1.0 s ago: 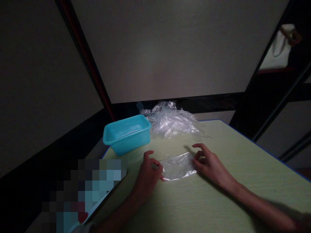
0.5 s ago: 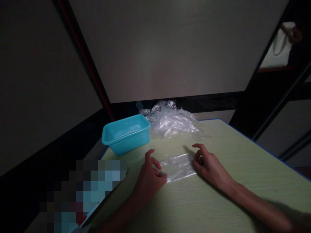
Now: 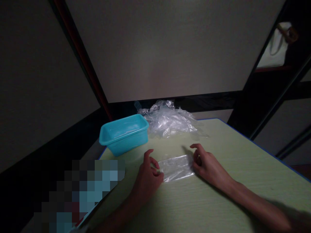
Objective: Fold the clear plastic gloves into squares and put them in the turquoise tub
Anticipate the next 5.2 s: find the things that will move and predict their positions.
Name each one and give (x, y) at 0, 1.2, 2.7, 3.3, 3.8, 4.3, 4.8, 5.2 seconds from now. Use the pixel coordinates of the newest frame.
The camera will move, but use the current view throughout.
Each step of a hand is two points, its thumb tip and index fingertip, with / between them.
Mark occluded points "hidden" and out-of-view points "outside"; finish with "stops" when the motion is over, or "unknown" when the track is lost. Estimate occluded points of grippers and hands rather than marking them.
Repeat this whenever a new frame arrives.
left hand: (160, 174)/(154, 152) (157, 169)/(155, 152) (187, 186)/(177, 161) stops
right hand: (196, 163)/(188, 149) (181, 185)/(177, 158) (204, 183)/(189, 157) (207, 184)/(203, 184) (203, 178)/(197, 174) (192, 176)/(196, 180) (200, 171)/(207, 179) (207, 172)/(196, 173)

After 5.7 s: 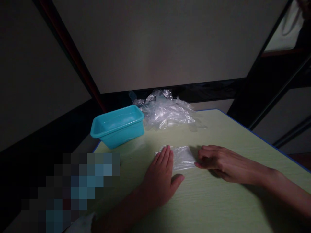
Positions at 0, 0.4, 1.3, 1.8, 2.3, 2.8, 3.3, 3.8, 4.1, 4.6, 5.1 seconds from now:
folded clear plastic glove: (178, 158) (178, 159) (178, 165) (178, 168) stops
left hand: (181, 177)/(173, 153) (174, 175)/(175, 151) (149, 158)/(157, 143) (177, 183)/(174, 159) (177, 187)/(174, 158) (183, 199)/(186, 166) unknown

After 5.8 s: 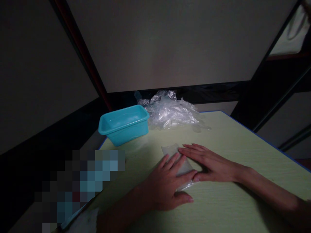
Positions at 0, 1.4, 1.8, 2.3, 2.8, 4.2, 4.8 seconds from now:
left hand: (195, 204)/(197, 172) (176, 180)/(162, 148) (176, 182)/(181, 171) (179, 190)/(179, 171) (181, 191)/(179, 171) (169, 174)/(180, 167) (170, 176)/(181, 170)
right hand: (193, 183)/(179, 152) (193, 184)/(180, 149) (194, 184)/(179, 149) (197, 187)/(181, 149) (195, 180)/(205, 188) (193, 171)/(181, 163) (193, 169)/(183, 168)

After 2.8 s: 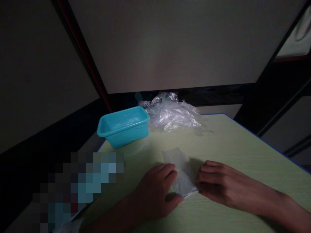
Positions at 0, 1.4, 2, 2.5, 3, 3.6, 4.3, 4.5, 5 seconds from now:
folded clear plastic glove: (181, 172) (181, 168) (181, 168) (179, 162) (174, 157) (174, 160) stops
left hand: (181, 199)/(180, 176) (169, 180)/(180, 173) (170, 182)/(181, 176) (170, 173)/(174, 161) (167, 167)/(157, 142) (165, 168)/(156, 145) (161, 169)/(165, 155) (164, 171)/(171, 160) (166, 174)/(175, 171)
right hand: (197, 188)/(207, 197) (194, 178)/(182, 168) (195, 176)/(184, 174) (188, 162)/(190, 171) (184, 157)/(182, 153) (185, 158)/(181, 151) (186, 158)/(182, 153) stops

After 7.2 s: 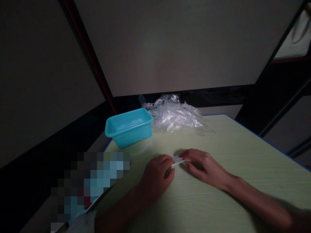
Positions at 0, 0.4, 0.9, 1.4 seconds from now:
folded clear plastic glove: (179, 161) (183, 165) (181, 166) (183, 169)
left hand: (171, 169)/(176, 167) (174, 165)/(172, 170) (175, 165)/(173, 168) (169, 160)/(168, 168)
right hand: (185, 162)/(180, 164) (185, 157)/(186, 149) (182, 166)/(175, 161) (183, 169)/(177, 163)

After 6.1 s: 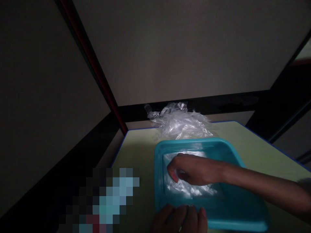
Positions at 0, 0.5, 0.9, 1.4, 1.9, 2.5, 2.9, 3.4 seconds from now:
folded clear plastic glove: (184, 179) (180, 180) (177, 182) stops
right hand: (185, 175)/(176, 182) (180, 177)/(169, 181) (179, 176)/(171, 182) (176, 179)/(174, 177) (178, 172)/(167, 157) (174, 186)/(165, 168) (181, 196)/(164, 169) (179, 195)/(163, 169)

